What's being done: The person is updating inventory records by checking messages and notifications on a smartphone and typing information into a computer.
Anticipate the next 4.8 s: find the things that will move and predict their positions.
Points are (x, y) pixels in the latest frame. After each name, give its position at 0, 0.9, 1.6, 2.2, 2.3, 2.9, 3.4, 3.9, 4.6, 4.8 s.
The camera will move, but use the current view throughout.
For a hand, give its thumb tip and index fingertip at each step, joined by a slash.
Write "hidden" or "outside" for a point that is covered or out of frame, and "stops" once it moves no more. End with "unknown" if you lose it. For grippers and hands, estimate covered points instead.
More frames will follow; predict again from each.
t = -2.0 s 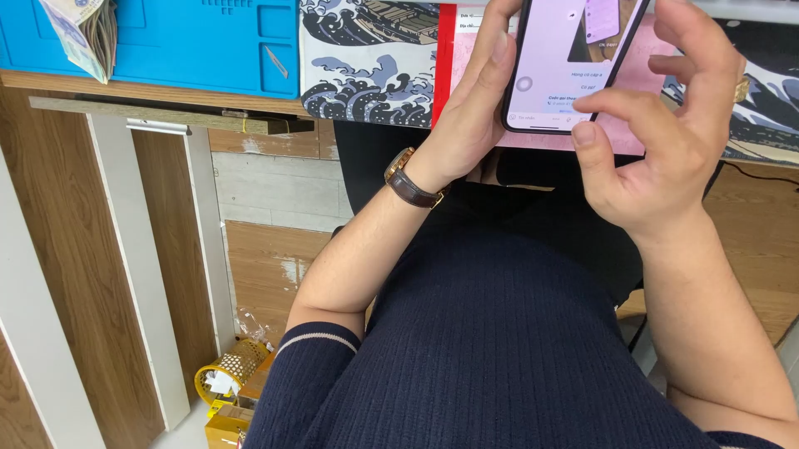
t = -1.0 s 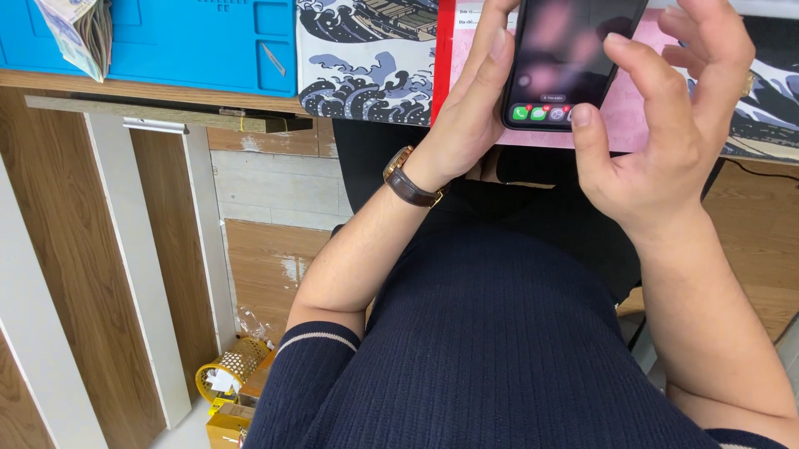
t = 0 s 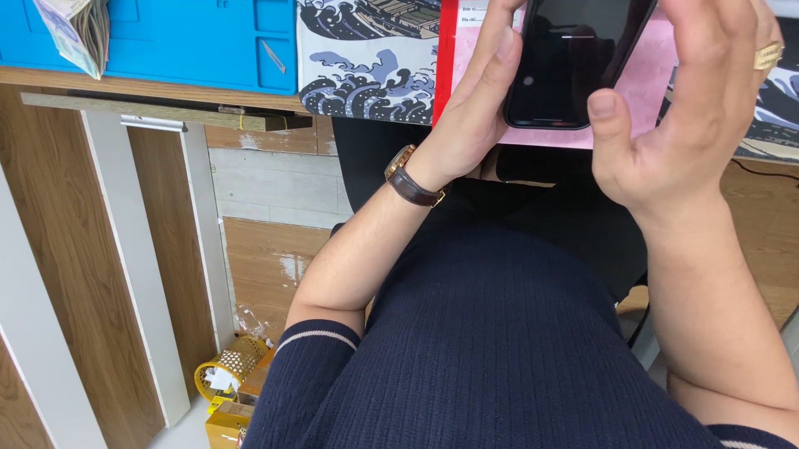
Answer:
black smartphone: (578, 32) (596, 24) (602, 16) (603, 15) (602, 15) (597, 17) (596, 18) (590, 22) stops
left hand: (506, 40)/outside (519, 38)/outside (524, 35)/outside (523, 32)/outside (522, 34)/outside (523, 33)/outside (510, 28)/outside stops
right hand: (608, 97)/outside (640, 61)/outside (657, 63)/(658, 33) (643, 78)/(661, 22) (628, 79)/(659, 15) (580, 95)/(591, 46) (530, 156)/(536, 96) (568, 97)/(633, 16) (677, 49)/(658, 31) (685, 65)/(623, 67)

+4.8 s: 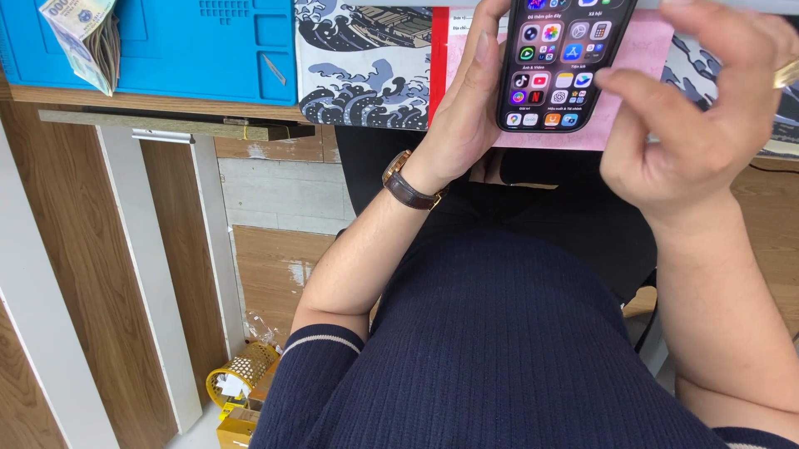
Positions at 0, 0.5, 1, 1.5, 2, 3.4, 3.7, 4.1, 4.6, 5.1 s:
black smartphone: (567, 34) (565, 34) (570, 34) (564, 36) (563, 34) (579, 25) (583, 28) (580, 30) (576, 33) (573, 35)
left hand: (486, 41)/outside (486, 37)/outside (495, 39)/outside (512, 44)/outside (511, 47)/outside (521, 46)/outside (529, 50)/outside (524, 49)/outside stops
right hand: (660, 71)/(600, 74) (631, 76)/(640, 6) (571, 69)/outside (597, 84)/(588, 40) (552, 120)/(543, 72) unknown

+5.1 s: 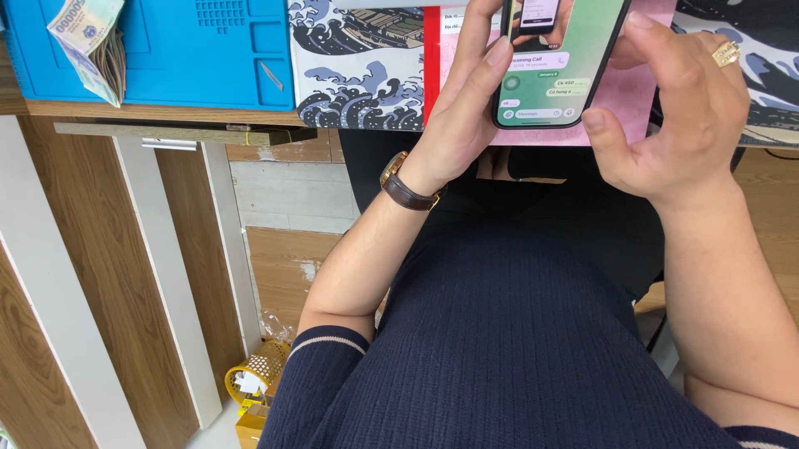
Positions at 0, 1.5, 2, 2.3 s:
black smartphone: (558, 31) (519, 130) (510, 99) (506, 93)
pink notebook with red spine: (546, 67) (513, 97) (514, 71) (512, 70)
left hand: (502, 48)/outside (456, 185)/(444, 136) (428, 138)/(440, 97) (432, 138)/(442, 97)
right hand: (590, 108)/(634, 24) (509, 217)/(566, 129) (497, 196)/(562, 99) (493, 187)/(559, 84)

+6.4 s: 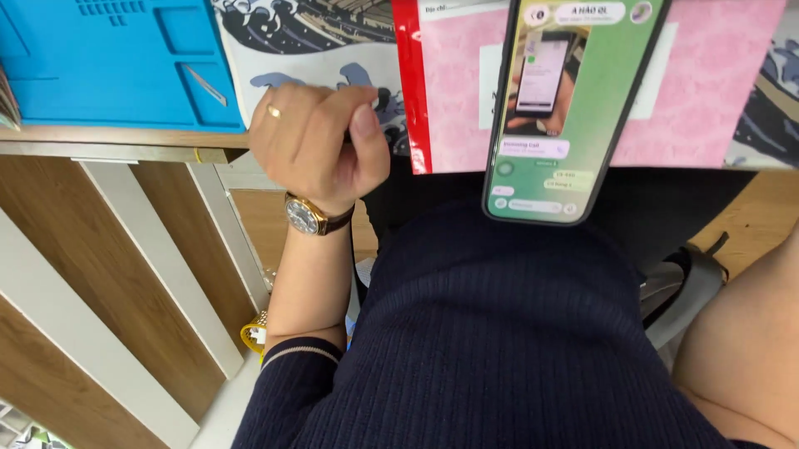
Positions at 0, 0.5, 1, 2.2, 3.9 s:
left hand: (357, 107)/(370, 94) (302, 111)/(320, 119) (297, 116)/(320, 122) (428, 200)/(422, 186) (393, 121)/(455, 79)

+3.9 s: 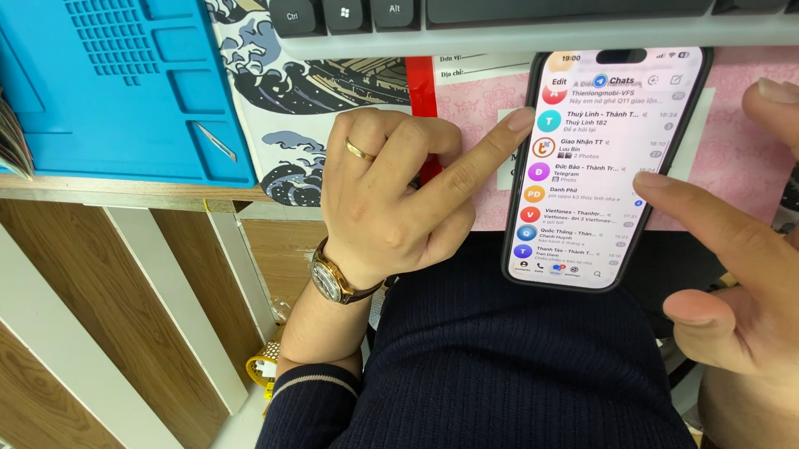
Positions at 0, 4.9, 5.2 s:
left hand: (446, 164)/(515, 120) (516, 92)/outside (628, 154)/outside

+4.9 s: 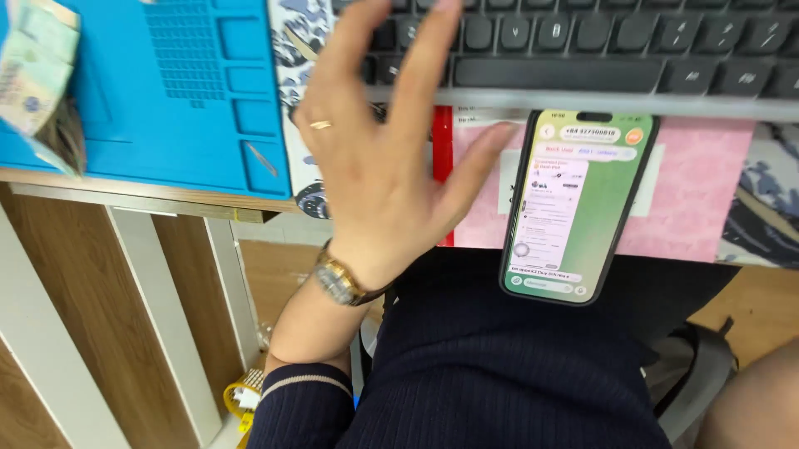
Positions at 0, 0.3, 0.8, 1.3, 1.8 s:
left hand: (511, 120)/(447, 13) (578, 160)/outside (565, 111)/outside (574, 86)/outside (545, 75)/outside

